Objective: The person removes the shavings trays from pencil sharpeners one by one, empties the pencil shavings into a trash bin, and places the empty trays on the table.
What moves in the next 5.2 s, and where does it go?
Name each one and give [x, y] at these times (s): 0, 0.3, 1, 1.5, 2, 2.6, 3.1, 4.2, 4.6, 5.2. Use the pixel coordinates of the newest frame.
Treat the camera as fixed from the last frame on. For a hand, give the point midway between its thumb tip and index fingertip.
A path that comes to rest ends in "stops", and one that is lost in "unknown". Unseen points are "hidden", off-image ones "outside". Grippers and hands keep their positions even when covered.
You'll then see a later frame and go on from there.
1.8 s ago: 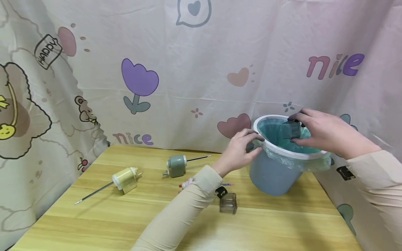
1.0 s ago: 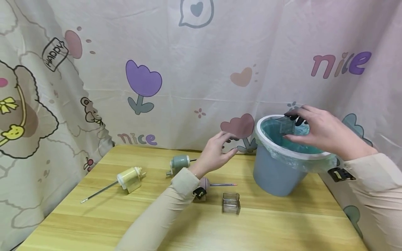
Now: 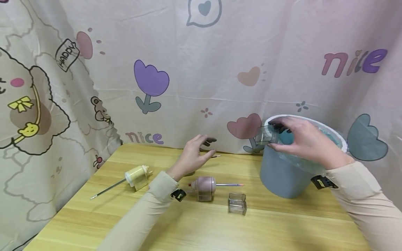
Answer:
green transparent shavings tray: [266, 135] [256, 138] [238, 144] [227, 150] [222, 159] [216, 167] [215, 169] stops
left hand: [212, 146] [205, 147] [192, 151] [183, 153] [175, 155] [167, 158] [163, 159] [158, 162] [152, 160] [143, 159]
right hand: [269, 137] [261, 140] [244, 145] [230, 150] [222, 159] [218, 168] [215, 170] [214, 171] [216, 166] [219, 162]

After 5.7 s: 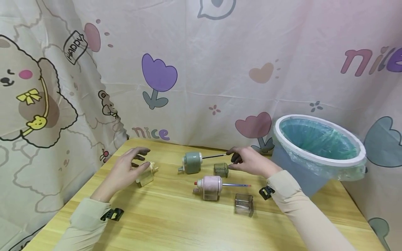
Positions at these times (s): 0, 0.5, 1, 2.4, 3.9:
yellow pencil sharpener with pencil: [145, 174] [145, 174] [145, 174] [148, 172] [169, 193]
yellowish transparent shavings tray: [146, 181] [146, 181] [146, 181] [152, 183] [172, 202]
left hand: [144, 157] [138, 160] [136, 162] [150, 172] [172, 196]
right hand: [225, 162] [222, 165] [219, 174] [208, 191] [203, 198]

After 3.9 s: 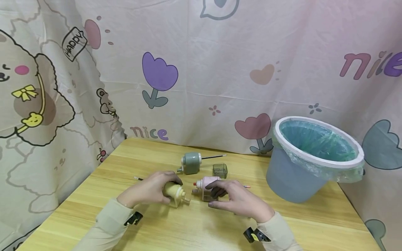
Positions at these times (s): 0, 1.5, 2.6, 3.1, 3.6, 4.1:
yellow pencil sharpener with pencil: [173, 193] [169, 190] [161, 188] [158, 187] [154, 178] [159, 171]
yellowish transparent shavings tray: [172, 202] [170, 199] [165, 198] [161, 195] [159, 187] [165, 181]
left hand: [172, 196] [168, 184] [157, 190] [153, 188] [150, 179] [156, 171]

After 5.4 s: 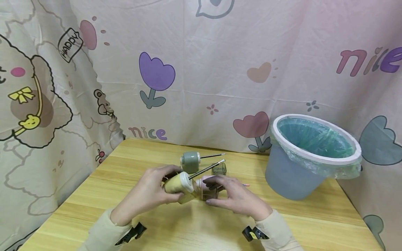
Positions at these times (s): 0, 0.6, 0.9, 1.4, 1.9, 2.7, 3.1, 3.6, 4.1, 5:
yellow pencil sharpener with pencil: [178, 185] [184, 188] [188, 188] [193, 188] [196, 188] stops
yellowish transparent shavings tray: [187, 197] [194, 199] [198, 199] [204, 197] [208, 197] stops
left hand: [179, 186] [185, 189] [188, 189] [194, 190] [196, 190] stops

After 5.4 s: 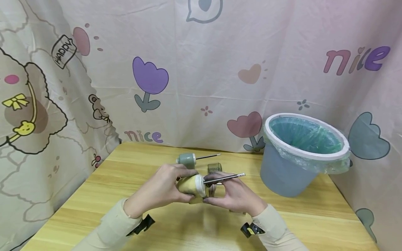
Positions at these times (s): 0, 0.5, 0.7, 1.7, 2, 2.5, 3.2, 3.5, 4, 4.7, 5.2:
yellow pencil sharpener with pencil: [191, 186] [191, 186] [188, 184] [183, 177] [179, 174] [163, 170] [155, 175] [151, 177] [146, 180] stops
yellowish transparent shavings tray: [204, 194] [204, 194] [203, 191] [206, 183] [209, 183] [216, 182] [222, 182] [226, 180] [228, 178] stops
left hand: [191, 188] [191, 188] [188, 185] [182, 179] [176, 175] [161, 172] [151, 176] [147, 178] [141, 181] stops
right hand: [199, 192] [199, 192] [201, 189] [210, 183] [213, 182] [218, 181] [225, 181] [228, 180] [231, 180] stops

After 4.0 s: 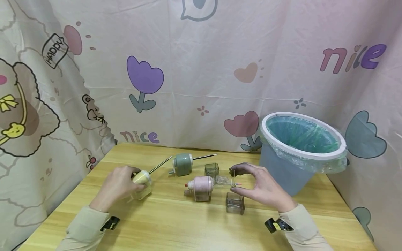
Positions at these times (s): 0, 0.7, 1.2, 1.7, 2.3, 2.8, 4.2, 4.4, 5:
yellowish transparent shavings tray: [224, 178] [226, 178] [226, 177] [226, 177] [229, 175] [238, 170] [276, 150] [281, 147] [298, 139]
left hand: [137, 183] [135, 185] [136, 183] [135, 182] [139, 173] [157, 160] [222, 150] [231, 150] [253, 146]
right hand: [227, 181] [229, 180] [229, 180] [230, 179] [233, 178] [242, 171] [282, 153] [287, 151] [306, 143]

